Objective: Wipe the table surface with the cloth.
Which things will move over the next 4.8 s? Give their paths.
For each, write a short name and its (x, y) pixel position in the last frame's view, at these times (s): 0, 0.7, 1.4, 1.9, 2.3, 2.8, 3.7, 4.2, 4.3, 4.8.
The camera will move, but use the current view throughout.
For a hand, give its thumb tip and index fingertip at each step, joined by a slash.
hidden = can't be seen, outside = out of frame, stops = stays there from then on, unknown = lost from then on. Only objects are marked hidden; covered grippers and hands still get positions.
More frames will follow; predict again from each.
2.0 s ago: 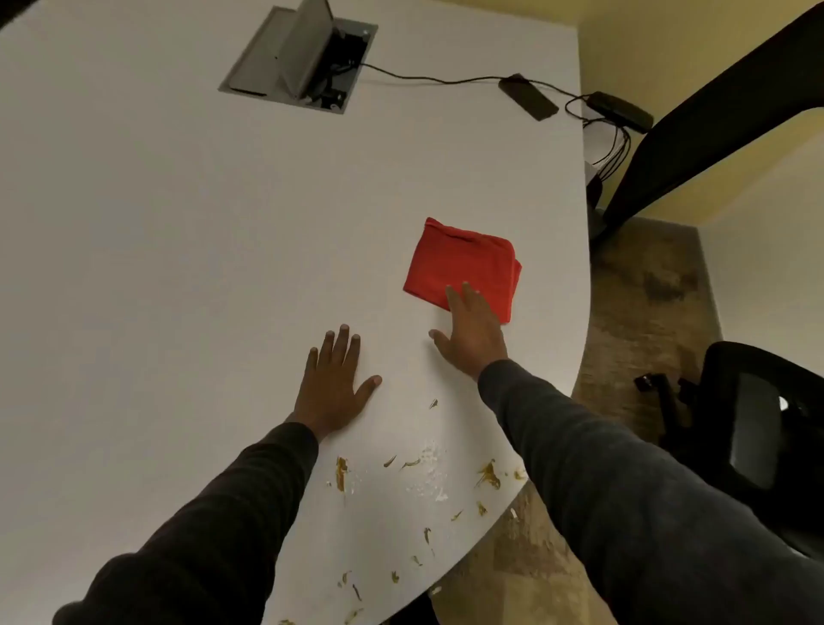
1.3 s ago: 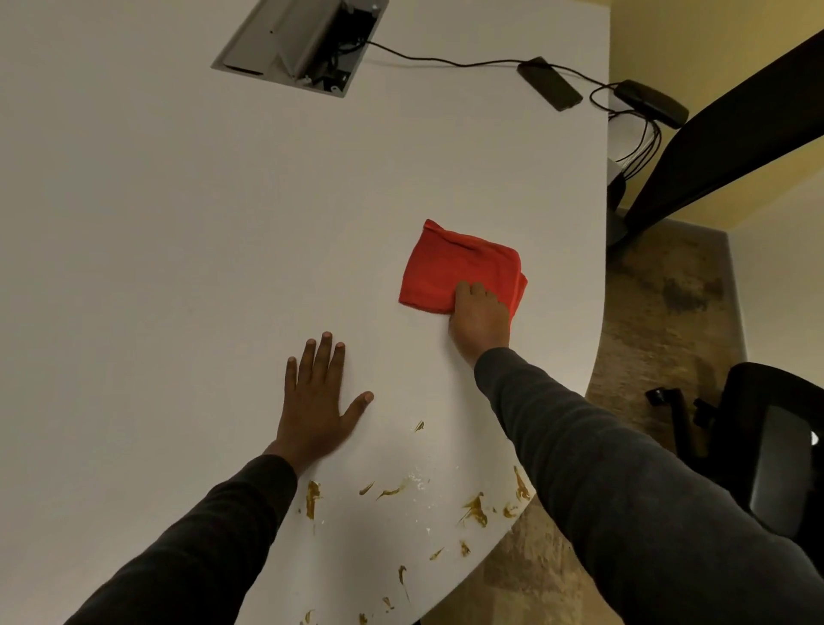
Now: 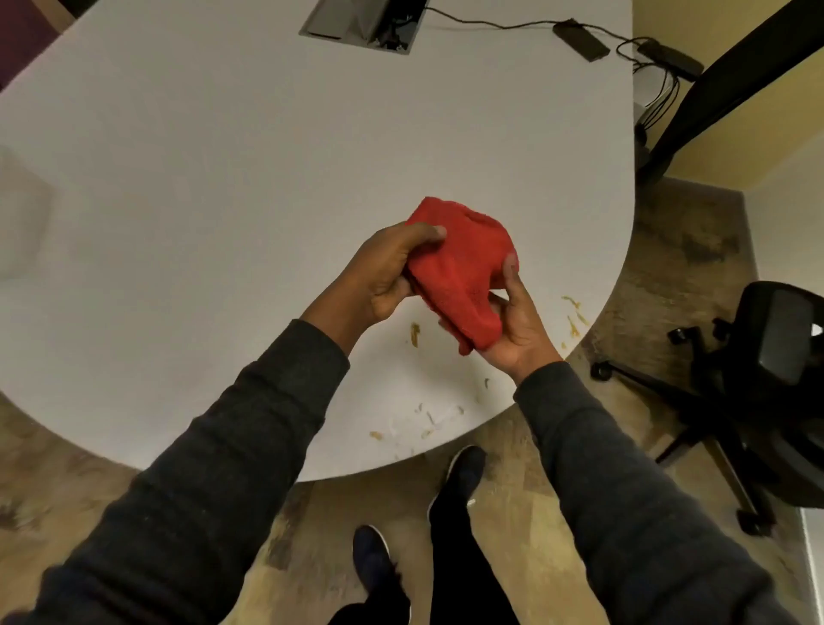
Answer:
red cloth: (461, 268) (446, 323) (476, 300) (411, 340) (472, 269) (524, 269) (473, 266) (478, 353) (447, 362) (485, 386)
left hand: (443, 235)/(447, 230) (394, 338)/(383, 332) (364, 342)/(352, 307) (353, 345)/(352, 307) stops
right hand: (502, 257)/(455, 279) (469, 295)/(501, 281) (444, 293)/(469, 270) (379, 353)/(391, 315) (437, 273)/(465, 243) (492, 268)/(515, 244) (441, 271)/(460, 239) (446, 348)/(468, 315) (412, 355)/(442, 326) (460, 384)/(491, 354)

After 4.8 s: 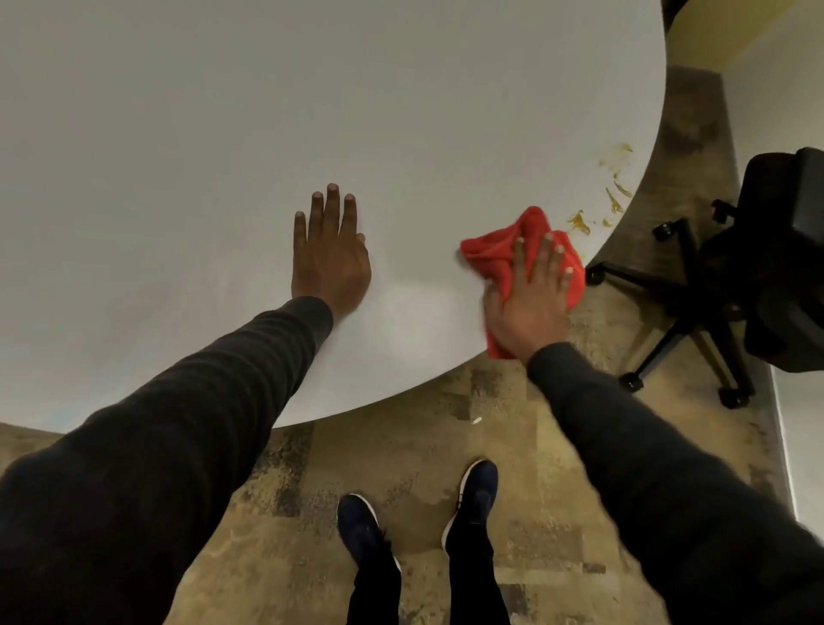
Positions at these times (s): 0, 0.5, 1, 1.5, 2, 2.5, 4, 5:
red cloth: (528, 274) (509, 276) (481, 306) (454, 340) (506, 307) (530, 281) (580, 223) (613, 148)
left hand: (354, 237)/(343, 196) (355, 237)/(345, 197) (355, 238)/(344, 199) (356, 239)/(345, 201) (464, 214)/(456, 172) stops
right hand: (496, 278)/(528, 238) (480, 284)/(490, 234) (459, 300)/(510, 275) (436, 329)/(501, 314) (482, 291)/(539, 280) (507, 266)/(555, 254) (555, 203)/(593, 183) (590, 131)/(621, 110)

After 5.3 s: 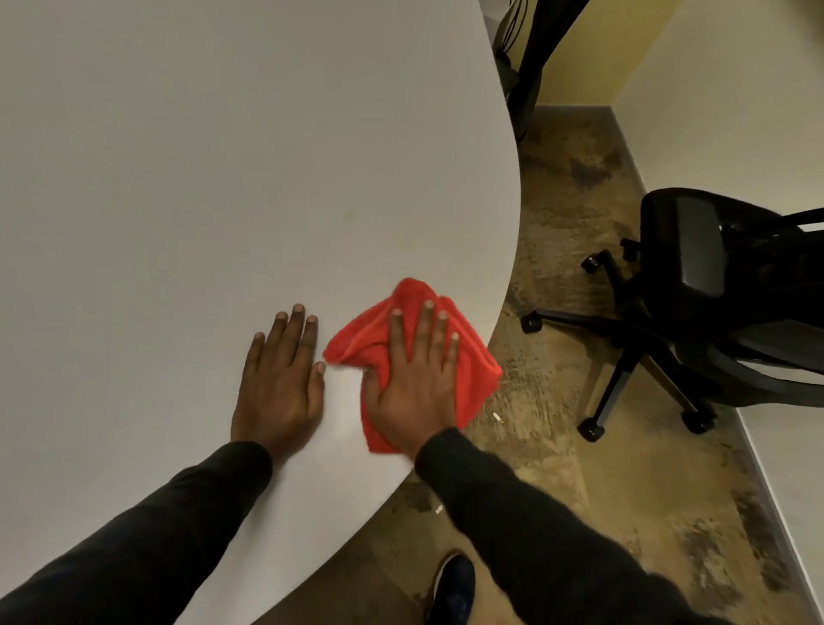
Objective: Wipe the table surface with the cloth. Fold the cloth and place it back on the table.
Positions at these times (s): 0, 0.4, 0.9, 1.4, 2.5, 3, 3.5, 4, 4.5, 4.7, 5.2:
red cloth: (415, 363) (398, 334) (433, 296) (384, 197) (487, 229) (428, 363) (265, 346) (287, 505) (128, 605) outside (364, 586)
left hand: (314, 365)/(306, 320) (313, 367)/(307, 320) (313, 365)/(306, 320) (314, 363)/(306, 317) (313, 364)/(307, 318) (300, 379)/(291, 333) (72, 505)/(66, 456) (81, 537)/(81, 482) outside/(6, 521) (26, 594)/(36, 528) (294, 609)/(276, 546)
right hand: (373, 362)/(404, 310) (358, 334)/(387, 287) (391, 297)/(415, 253) (341, 205)/(362, 167) (460, 234)/(482, 201) (391, 368)/(422, 317) (214, 373)/(229, 311) (260, 560)/(232, 492) outside/(41, 600) outside (357, 572)/(348, 531)

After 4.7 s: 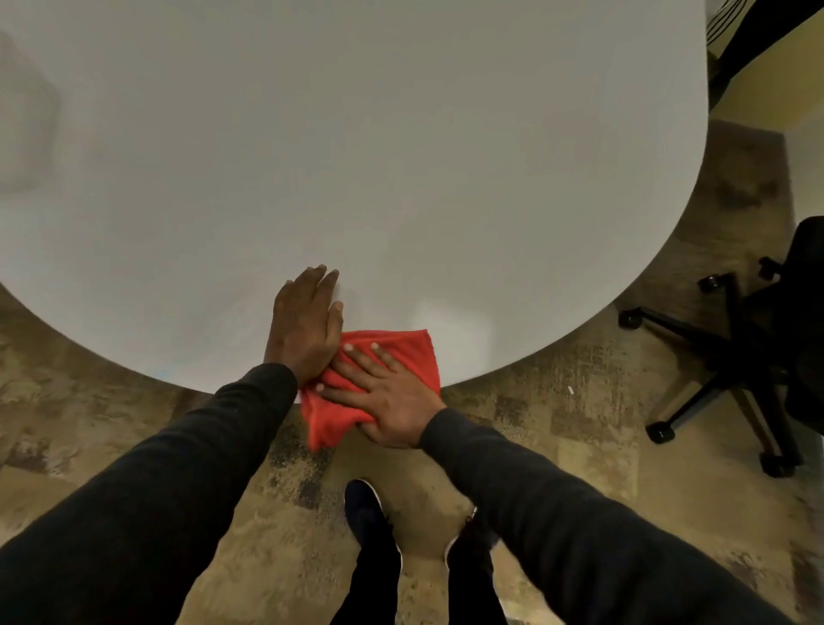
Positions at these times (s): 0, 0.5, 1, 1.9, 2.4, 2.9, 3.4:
red cloth: (369, 383) (531, 380) (618, 363) (584, 215) (585, 110) (598, 42) (584, 61)
left hand: (335, 304)/(331, 278) (492, 367)/(471, 339) (658, 357)/(641, 354) (543, 189)/(531, 194) (550, 92)/(545, 71) (562, 43)/(561, 3) (561, 90)/(548, 58)
right hand: (354, 417)/(324, 381) (534, 364)/(525, 345) (696, 316)/(593, 317) (637, 200)/(629, 185) (632, 103)/(621, 99) (639, 41)/(635, 23) (581, 90)/(599, 66)

